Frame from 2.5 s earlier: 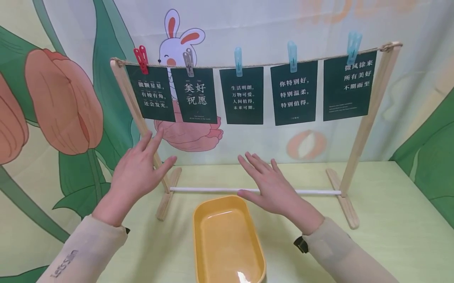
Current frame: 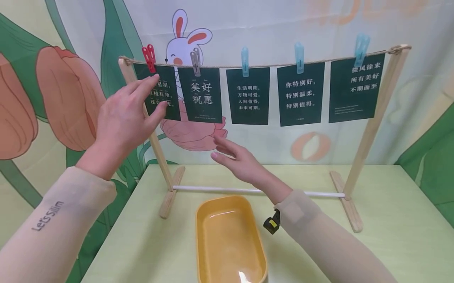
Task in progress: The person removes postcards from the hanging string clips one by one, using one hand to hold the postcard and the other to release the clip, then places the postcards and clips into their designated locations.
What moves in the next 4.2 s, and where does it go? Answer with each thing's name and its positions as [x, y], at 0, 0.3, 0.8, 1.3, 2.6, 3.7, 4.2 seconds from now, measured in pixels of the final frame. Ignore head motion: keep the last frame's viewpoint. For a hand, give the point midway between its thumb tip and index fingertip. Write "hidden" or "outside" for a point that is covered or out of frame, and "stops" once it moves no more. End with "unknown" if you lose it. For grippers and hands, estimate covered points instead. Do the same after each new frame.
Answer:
left hand: [165, 96] [163, 91] [164, 81] [160, 71] [158, 61] [155, 57] [153, 55]
right hand: [210, 145] [205, 145] [196, 144] [189, 139] [186, 130] [176, 124] [173, 122]

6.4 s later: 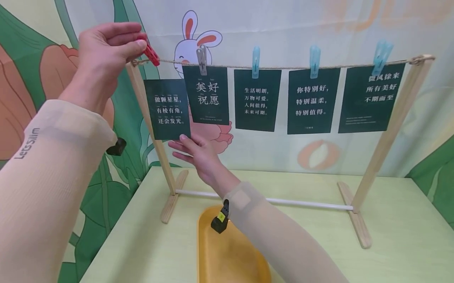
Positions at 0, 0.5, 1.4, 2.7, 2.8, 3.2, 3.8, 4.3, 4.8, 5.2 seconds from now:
red clothespin: [150, 52] [149, 48] [154, 72] [202, 176] [204, 183] [212, 205] [214, 229] [215, 241] [216, 250] [216, 252]
green postcard reading 做颗星星: [168, 110] [165, 111] [196, 126] [246, 148] [248, 149] [255, 158] [263, 174] [268, 189] [277, 212] [284, 223]
left hand: [145, 46] [145, 40] [154, 65] [202, 162] [205, 168] [213, 188] [216, 210] [217, 222] [216, 227] [216, 227]
right hand: [179, 136] [178, 139] [206, 150] [249, 169] [250, 171] [256, 178] [264, 193] [270, 206] [278, 222] [285, 230]

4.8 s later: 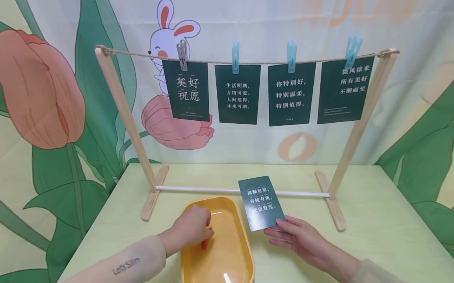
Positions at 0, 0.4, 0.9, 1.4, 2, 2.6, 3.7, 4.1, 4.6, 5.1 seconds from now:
red clothespin: [205, 242] [205, 243] [201, 244] [199, 243] [197, 242] [196, 238] stops
green postcard reading 做颗星星: [261, 203] [269, 211] [274, 223] [275, 227] [273, 231] [269, 239] stops
left hand: [204, 220] [204, 220] [202, 220] [200, 217] [199, 212] [197, 209] [202, 192] [200, 177] [199, 158] [203, 138]
right hand: [264, 212] [271, 219] [273, 227] [275, 232] [278, 237] [281, 244] [269, 233] [263, 217] [251, 203] [239, 182]

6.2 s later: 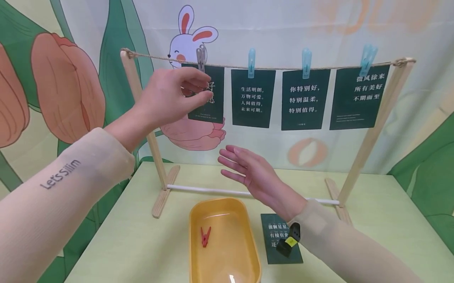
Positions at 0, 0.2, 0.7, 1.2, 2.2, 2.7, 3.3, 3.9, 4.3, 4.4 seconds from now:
left hand: [208, 96] [207, 90] [198, 74] [192, 57] [203, 59] [203, 62] [201, 64] [199, 65] [198, 62] [198, 61]
right hand: [225, 149] [224, 144] [221, 137] [217, 132] [210, 124] [208, 122] [209, 123] [210, 125] [211, 126] [212, 128]

